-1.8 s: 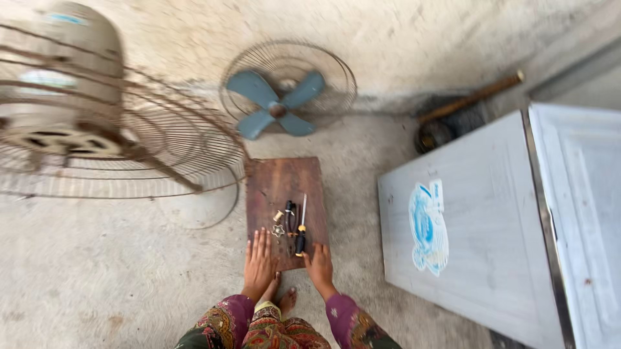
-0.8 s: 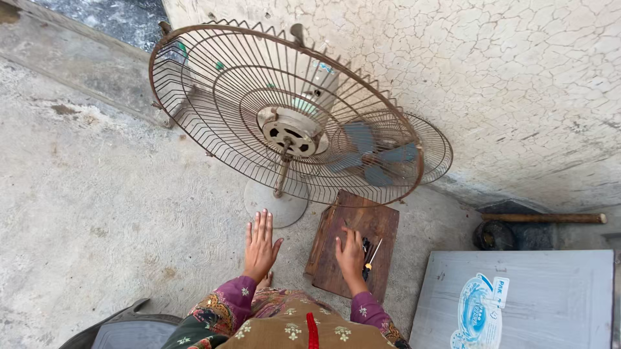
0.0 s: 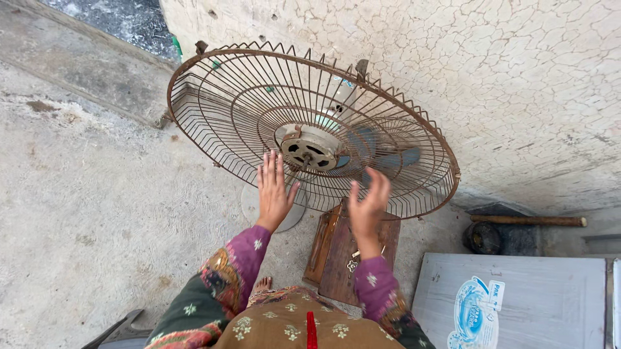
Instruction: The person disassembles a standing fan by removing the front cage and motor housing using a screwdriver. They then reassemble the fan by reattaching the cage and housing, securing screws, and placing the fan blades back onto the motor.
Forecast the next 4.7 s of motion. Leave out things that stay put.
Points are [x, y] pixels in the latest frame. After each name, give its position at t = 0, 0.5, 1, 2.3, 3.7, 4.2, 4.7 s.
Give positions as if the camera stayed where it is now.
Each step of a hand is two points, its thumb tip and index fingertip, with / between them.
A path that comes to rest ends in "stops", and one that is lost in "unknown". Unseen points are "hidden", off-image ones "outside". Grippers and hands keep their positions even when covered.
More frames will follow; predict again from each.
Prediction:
pedestal fan with rusty rear cage: [310, 146] [310, 148] [308, 148] [306, 148] [327, 141] [320, 144] [317, 150]
left hand: [298, 181]/[277, 154] [301, 157]/[286, 136] [294, 151]/[282, 143] [287, 152]/[275, 148] [316, 97]/[309, 66] [325, 69]/[322, 65] [307, 77]/[306, 49]
right hand: [354, 181]/[369, 168] [322, 167]/[345, 150] [317, 157]/[345, 149] [320, 157]/[339, 156] [331, 205]/[344, 200] [298, 141]/[301, 133] [305, 173]/[304, 160]

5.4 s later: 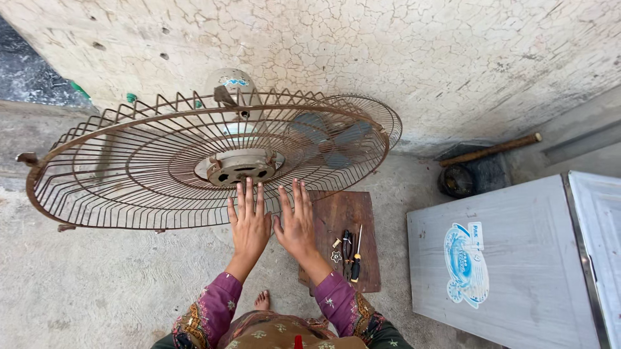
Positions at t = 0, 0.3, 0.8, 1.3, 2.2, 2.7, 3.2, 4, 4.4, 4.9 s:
blue fan blades: [328, 142] [328, 142] [328, 142] [328, 142] [328, 142] [328, 142] [328, 142] [369, 165] [393, 157] [442, 155]
left hand: [268, 212]/[258, 184] [281, 221]/[269, 195] [347, 246]/[338, 216] [443, 239]/[437, 212] [467, 185]/[458, 162] [430, 158]/[413, 143] [381, 157]/[365, 154] [378, 166]/[360, 162] [399, 167]/[375, 158] [458, 163]/[427, 149]
right hand: [277, 217]/[281, 186] [291, 227]/[298, 196] [348, 243]/[352, 215] [444, 238]/[447, 211] [469, 185]/[467, 160] [431, 156]/[420, 139] [384, 160]/[378, 155] [381, 165]/[381, 167] [420, 151]/[417, 149] [486, 145]/[482, 145]

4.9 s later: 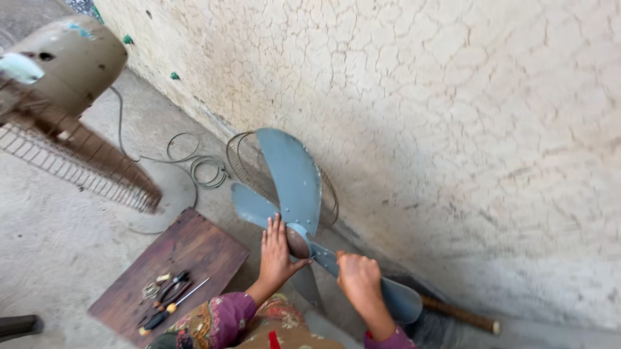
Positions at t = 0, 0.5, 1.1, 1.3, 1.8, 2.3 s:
blue fan blades: [297, 240] outside outside outside outside outside
left hand: [310, 264]/[281, 220] [271, 346]/[225, 292] outside/[57, 332] [68, 321]/outside outside [34, 171]/outside
right hand: [344, 266]/[342, 263] outside outside outside outside [76, 164]/[79, 158]

